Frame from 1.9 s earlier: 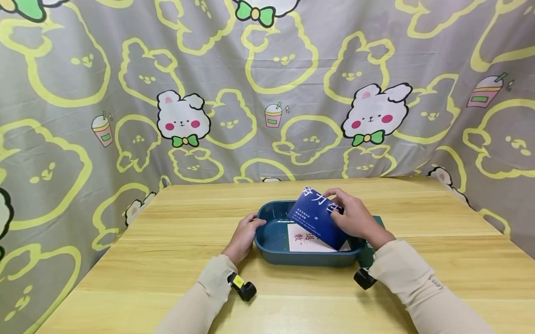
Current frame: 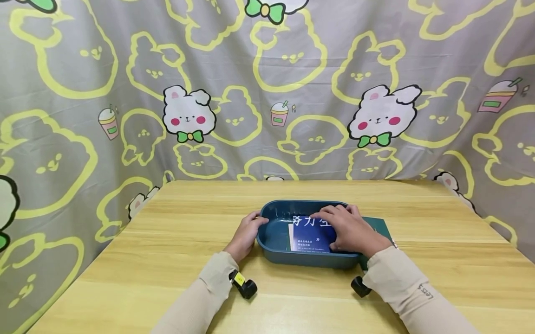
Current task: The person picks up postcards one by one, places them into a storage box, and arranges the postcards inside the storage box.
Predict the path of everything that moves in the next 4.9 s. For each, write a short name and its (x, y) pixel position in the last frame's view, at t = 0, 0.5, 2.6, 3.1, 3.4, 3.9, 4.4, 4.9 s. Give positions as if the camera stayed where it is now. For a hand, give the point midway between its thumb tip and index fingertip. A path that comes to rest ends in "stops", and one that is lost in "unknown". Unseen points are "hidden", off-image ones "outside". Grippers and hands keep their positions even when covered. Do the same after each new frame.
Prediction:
green postcard with two lines of white text: (378, 232) (378, 232) hidden (386, 208) (384, 202) (384, 197) (384, 192) (381, 189)

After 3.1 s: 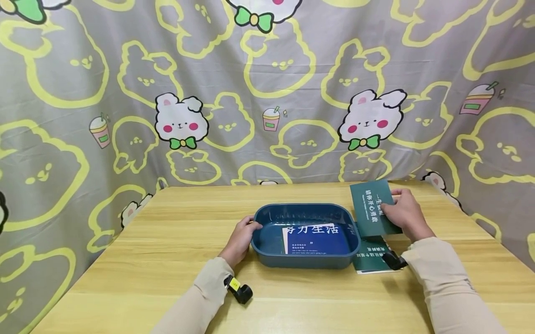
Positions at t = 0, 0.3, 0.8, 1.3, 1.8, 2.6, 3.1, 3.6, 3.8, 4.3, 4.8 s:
green postcard with two lines of white text: (375, 209) (373, 203) (373, 198) (373, 193) (370, 190) (358, 192) (350, 196) (344, 199) (341, 201) (332, 204) (328, 210)
right hand: (391, 200) (390, 196) (390, 191) (391, 186) (389, 180) (378, 180) (368, 182) (360, 182) (356, 183) (347, 188) (338, 193)

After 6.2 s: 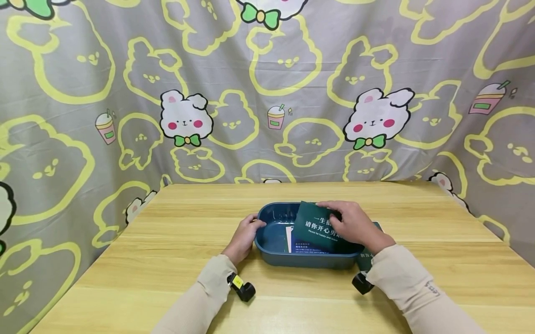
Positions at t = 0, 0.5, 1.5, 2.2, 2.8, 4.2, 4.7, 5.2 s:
green postcard with two lines of white text: (324, 227) (323, 230) (322, 235) (321, 236) stops
green postcard with planet drawing: (369, 252) (369, 252) (369, 252) (369, 252) (369, 252) (369, 252) (377, 248) (378, 242)
right hand: (325, 211) (322, 215) (320, 226) (321, 231) (320, 234) (356, 200) (377, 235) (380, 234)

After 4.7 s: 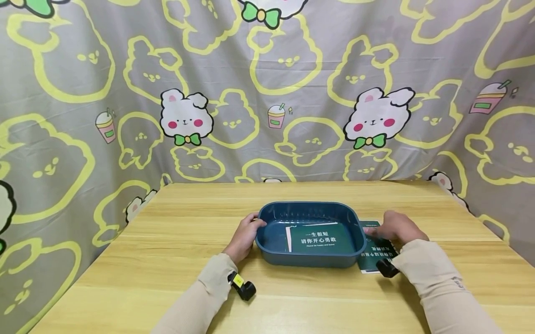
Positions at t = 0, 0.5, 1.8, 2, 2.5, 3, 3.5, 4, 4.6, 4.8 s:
green postcard with planet drawing: (378, 247) (379, 241) (374, 217) (374, 216) (374, 210) (374, 207) (375, 203) (376, 198) (380, 193) (380, 190)
right hand: (377, 234) (380, 233) (389, 203) (389, 202) (390, 197) (394, 192) (395, 190) (397, 185) (404, 180) (405, 177)

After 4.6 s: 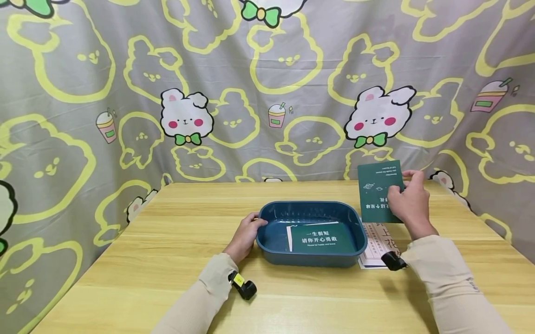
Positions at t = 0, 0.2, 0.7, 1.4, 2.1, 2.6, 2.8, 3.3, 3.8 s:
green postcard with planet drawing: (381, 192) (381, 189) (375, 187) (358, 190) (346, 196) (339, 201) (337, 203) (331, 207) (325, 214)
right hand: (405, 179) (406, 176) (400, 173) (377, 176) (363, 180) (354, 184) (351, 186) (345, 191) (336, 198)

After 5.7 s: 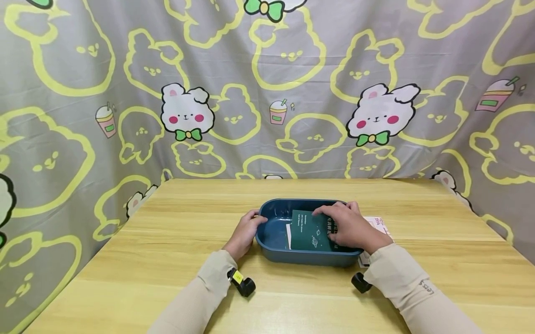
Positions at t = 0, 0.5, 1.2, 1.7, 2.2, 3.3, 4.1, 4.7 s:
pale pink postcard with red characters and framed text: (378, 227) (378, 227) (378, 227) (378, 227) (378, 227) (377, 242) (375, 219) (388, 195)
right hand: (322, 228) (322, 227) (322, 240) (322, 244) (321, 229) (378, 237) (390, 208) (414, 196)

